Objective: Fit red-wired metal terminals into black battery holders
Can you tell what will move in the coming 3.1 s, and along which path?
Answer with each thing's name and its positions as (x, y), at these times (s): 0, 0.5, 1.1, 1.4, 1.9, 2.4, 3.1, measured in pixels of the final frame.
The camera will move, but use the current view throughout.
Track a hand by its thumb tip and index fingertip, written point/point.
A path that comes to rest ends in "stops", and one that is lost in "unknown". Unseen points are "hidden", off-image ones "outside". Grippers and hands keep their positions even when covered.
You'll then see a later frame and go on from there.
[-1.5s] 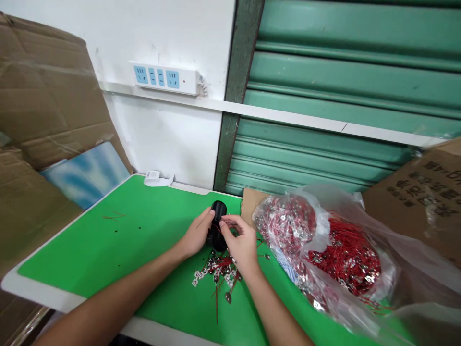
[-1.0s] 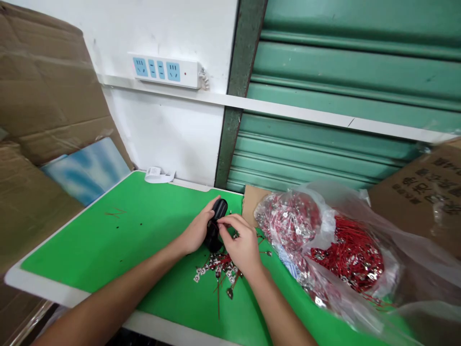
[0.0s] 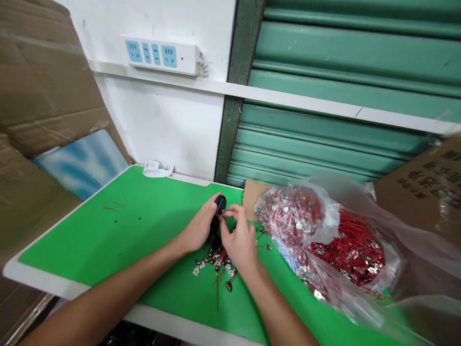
left hand: (215, 201)/(220, 194) (217, 205)/(220, 193) (221, 212)/(226, 192) (221, 218)/(227, 195) (221, 219)/(228, 197) stops
right hand: (223, 217)/(226, 209) (222, 219)/(219, 216) (222, 218)/(230, 192) (222, 222)/(230, 195) stops

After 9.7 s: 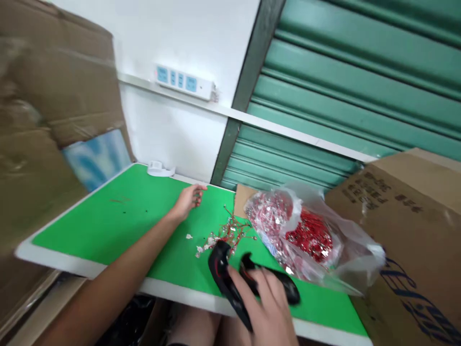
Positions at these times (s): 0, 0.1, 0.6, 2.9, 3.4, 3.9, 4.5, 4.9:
black battery holder: hidden (197, 227) (182, 202) (173, 206) (173, 206) (173, 206) (148, 194) (147, 195)
black battery holder: hidden (232, 226) (206, 206) (204, 208) (204, 208) (205, 201) (178, 183) (179, 182)
black battery holder: hidden hidden hidden outside hidden hidden (190, 211) (192, 211)
stack of black battery holders: hidden hidden hidden outside hidden hidden (180, 195) (186, 194)
left hand: (200, 186)/(206, 191) (180, 176)/(189, 181) (159, 172)/(167, 176) (198, 190)/(200, 191) (199, 191)/(201, 192) (212, 209)/(213, 193) (177, 194)/(185, 188) (173, 182)/(185, 178)

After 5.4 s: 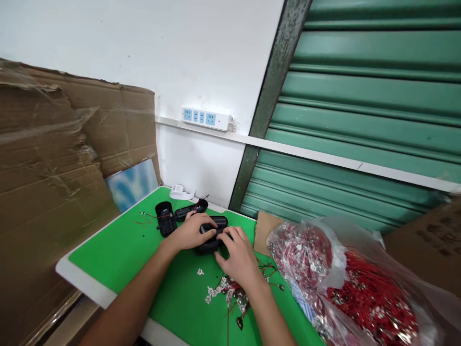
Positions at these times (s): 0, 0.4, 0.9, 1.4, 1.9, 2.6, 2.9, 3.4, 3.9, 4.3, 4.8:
black battery holder: (209, 246) (211, 250) (221, 246) (245, 218) (230, 229) (238, 218) (236, 249) (227, 218) (233, 239) (235, 236) (233, 234)
stack of black battery holders: (212, 227) (217, 227) (214, 222) (226, 228) (213, 224) stops
left hand: (215, 231)/(217, 228) (212, 231)/(211, 229) (212, 228)/(210, 224) (231, 228)/(230, 225) (225, 216)/(237, 233) (232, 214)/(231, 218) (240, 225)/(246, 241) (216, 209)/(223, 210) (235, 237)/(241, 224) (236, 238)/(235, 213) (234, 234)/(232, 210)
right hand: (218, 251)/(215, 240) (221, 257)/(215, 248) (231, 247)/(224, 243) (248, 227)/(245, 216) (245, 235)/(238, 215) (254, 220)/(249, 217) (249, 224)/(242, 223) (239, 228)/(240, 226) (251, 220)/(252, 222) (244, 224)/(244, 225) (241, 227)/(236, 224)

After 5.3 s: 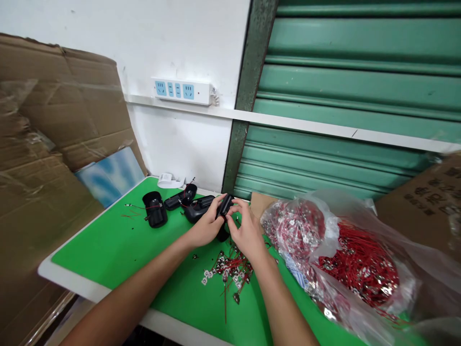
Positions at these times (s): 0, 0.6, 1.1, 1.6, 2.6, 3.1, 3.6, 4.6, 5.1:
right hand: (229, 215)/(229, 201) (230, 214)/(232, 202) (230, 214)/(230, 206) (230, 215)/(232, 204) (233, 209)/(240, 196) (233, 206)/(231, 195) (229, 218)/(234, 194) stops

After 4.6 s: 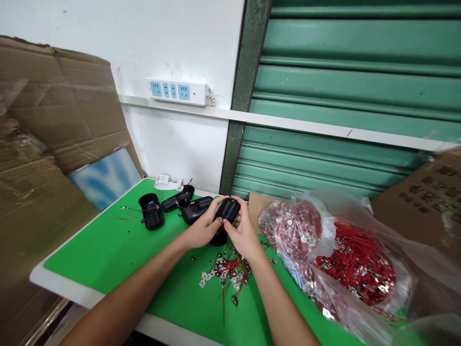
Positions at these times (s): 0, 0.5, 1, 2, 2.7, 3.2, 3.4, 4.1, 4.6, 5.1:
black battery holder: (225, 219) (224, 220) (225, 220) (213, 208) (212, 209) (216, 215) (217, 216) (219, 219) stops
red-wired metal terminal: hidden hidden hidden (235, 235) (230, 223) (235, 216) (233, 216) (232, 213) (229, 215) (226, 219)
left hand: (223, 218)/(229, 198) (224, 219)/(229, 197) (229, 216)/(229, 195) (214, 202)/(218, 194) (209, 205)/(216, 201) (215, 209)/(221, 204) (216, 210)/(223, 204) (218, 213)/(225, 208) (217, 213)/(222, 209) (218, 215)/(223, 204)
right hand: (224, 220)/(230, 197) (225, 218)/(229, 196) (228, 214)/(232, 196) (232, 238)/(231, 237) (227, 223)/(226, 223) (235, 208)/(237, 207) (232, 208)/(238, 202) (233, 211)/(230, 208) (232, 214)/(228, 214) (228, 220)/(225, 220)

